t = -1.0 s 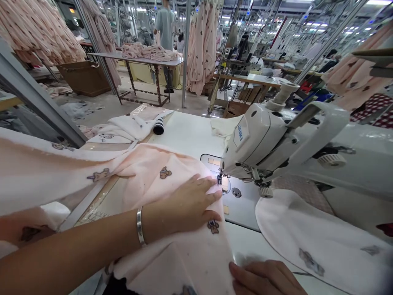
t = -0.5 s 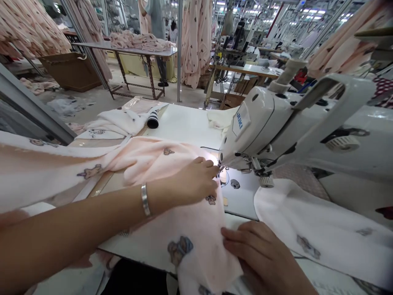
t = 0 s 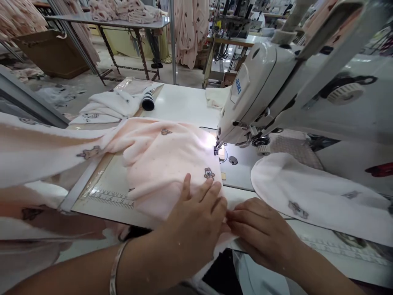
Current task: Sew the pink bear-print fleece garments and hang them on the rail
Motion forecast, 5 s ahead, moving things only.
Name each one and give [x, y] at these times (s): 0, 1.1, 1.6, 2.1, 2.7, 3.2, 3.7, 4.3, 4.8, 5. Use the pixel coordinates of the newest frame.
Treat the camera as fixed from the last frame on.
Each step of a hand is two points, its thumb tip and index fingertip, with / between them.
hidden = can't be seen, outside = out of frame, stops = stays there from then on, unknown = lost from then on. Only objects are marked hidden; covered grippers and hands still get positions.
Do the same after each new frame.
pink bear-print fleece garment piece: [169, 168] [163, 128] [159, 158] [157, 206] [142, 226] [137, 231] [165, 197] [158, 194] [163, 188] [169, 184]
left hand: [225, 222]/[224, 200] [214, 154]/[214, 144] [208, 204]/[209, 181] [196, 192]/[195, 176] [208, 242]/[193, 236] [195, 248]/[200, 255] [199, 148]/[206, 149] [192, 197]/[202, 182] [210, 189]/[210, 174] [213, 174]/[211, 166]
right hand: [238, 230]/[228, 229] [224, 165]/[218, 163] [234, 210]/[222, 203] [224, 236]/[229, 230] [214, 268]/[210, 263] [232, 279]/[237, 220] [234, 238]/[223, 221] [214, 224]/[199, 215] [232, 161]/[230, 164] [236, 154]/[234, 158]

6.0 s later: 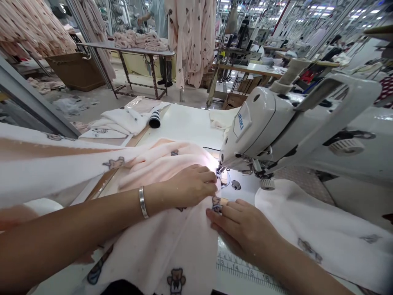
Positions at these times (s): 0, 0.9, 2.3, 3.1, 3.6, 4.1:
pink bear-print fleece garment piece: [172, 205] hidden [171, 206] [191, 161] [182, 156] [188, 162]
right hand: [217, 220]/[211, 213] [221, 192]/[226, 185] [232, 193]/[229, 188] [216, 201]/[219, 198] [206, 225]/[211, 200] [228, 191]/[220, 184]

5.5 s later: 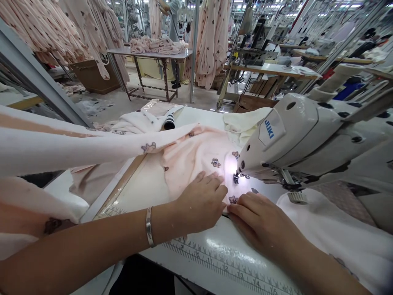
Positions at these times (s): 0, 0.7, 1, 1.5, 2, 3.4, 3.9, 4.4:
pink bear-print fleece garment piece: [196, 164] [199, 155] [198, 156] [199, 156] [201, 154] [202, 155] [201, 149] [181, 181]
left hand: [224, 201]/[225, 194] [232, 190]/[231, 186] [232, 192]/[232, 186] [231, 193]/[231, 187] [233, 194]/[236, 194] [236, 193]/[232, 193] [236, 177]/[227, 179] [218, 206]/[218, 206]
right hand: [235, 213]/[229, 213] [239, 206]/[235, 202] [241, 209]/[239, 206] [239, 210]/[233, 196] [241, 210]/[234, 201] [252, 200]/[246, 190] [251, 190]/[246, 184] [239, 220]/[231, 207]

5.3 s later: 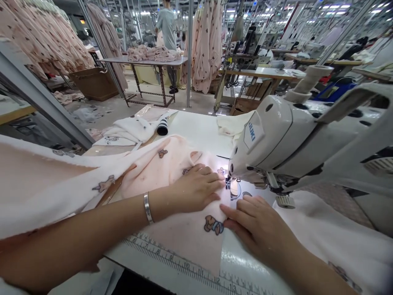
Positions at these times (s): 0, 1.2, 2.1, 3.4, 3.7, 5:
pink bear-print fleece garment piece: [175, 184] [168, 224] [170, 222] outside [135, 275] [160, 252]
left hand: [220, 196]/[224, 187] [218, 251]/[215, 242] [222, 259]/[236, 218] unknown

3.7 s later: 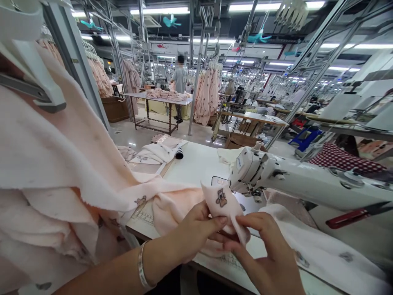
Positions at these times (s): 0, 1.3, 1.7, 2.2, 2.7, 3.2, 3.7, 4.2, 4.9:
pink bear-print fleece garment piece: [196, 217] [197, 222] [195, 221] [195, 220] [197, 222] [199, 223] [200, 226] [199, 228] [202, 229]
red thread snips: [357, 215] [281, 261] [259, 244] [259, 248] [262, 248] [272, 255] [265, 262] [265, 258] [284, 266]
left hand: [232, 218]/[233, 213] [241, 229]/[241, 223] [238, 234]/[242, 228] [238, 233]/[242, 227] [245, 253]/[248, 252] [249, 239]/[242, 220] [242, 229]/[243, 222] [242, 233]/[244, 226] [248, 247]/[248, 232]
right hand: [232, 239]/[240, 225] [269, 266]/[265, 250] [253, 248]/[249, 238] [252, 251]/[245, 237] [255, 245]/[255, 235] [253, 248]/[254, 256] [258, 258]/[254, 254] [257, 253]/[253, 249] [260, 251]/[259, 244]

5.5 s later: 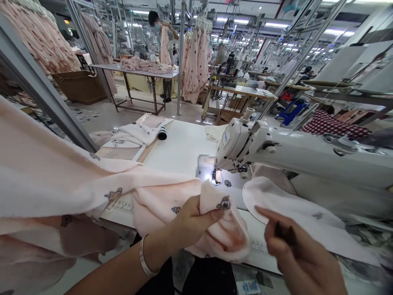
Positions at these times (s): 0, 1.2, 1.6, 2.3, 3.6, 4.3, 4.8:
pink bear-print fleece garment piece: [184, 215] [187, 207] [186, 189] [196, 164] [194, 161] [193, 161] [196, 164]
red thread snips: [286, 238] [284, 204] [284, 204] [284, 204] [284, 204] [284, 204] [281, 203]
left hand: [227, 211]/[230, 208] [205, 155]/[209, 151] [199, 180]/[205, 169] [209, 163]/[212, 162] [209, 190]/[204, 182] [203, 177]/[204, 177] [211, 184]/[208, 188]
right hand: [267, 224]/[260, 208] [236, 241]/[238, 215] [218, 230]/[209, 214] [220, 199]/[216, 186] [220, 186]/[214, 179] [220, 186]/[217, 179] [252, 197]/[251, 192]

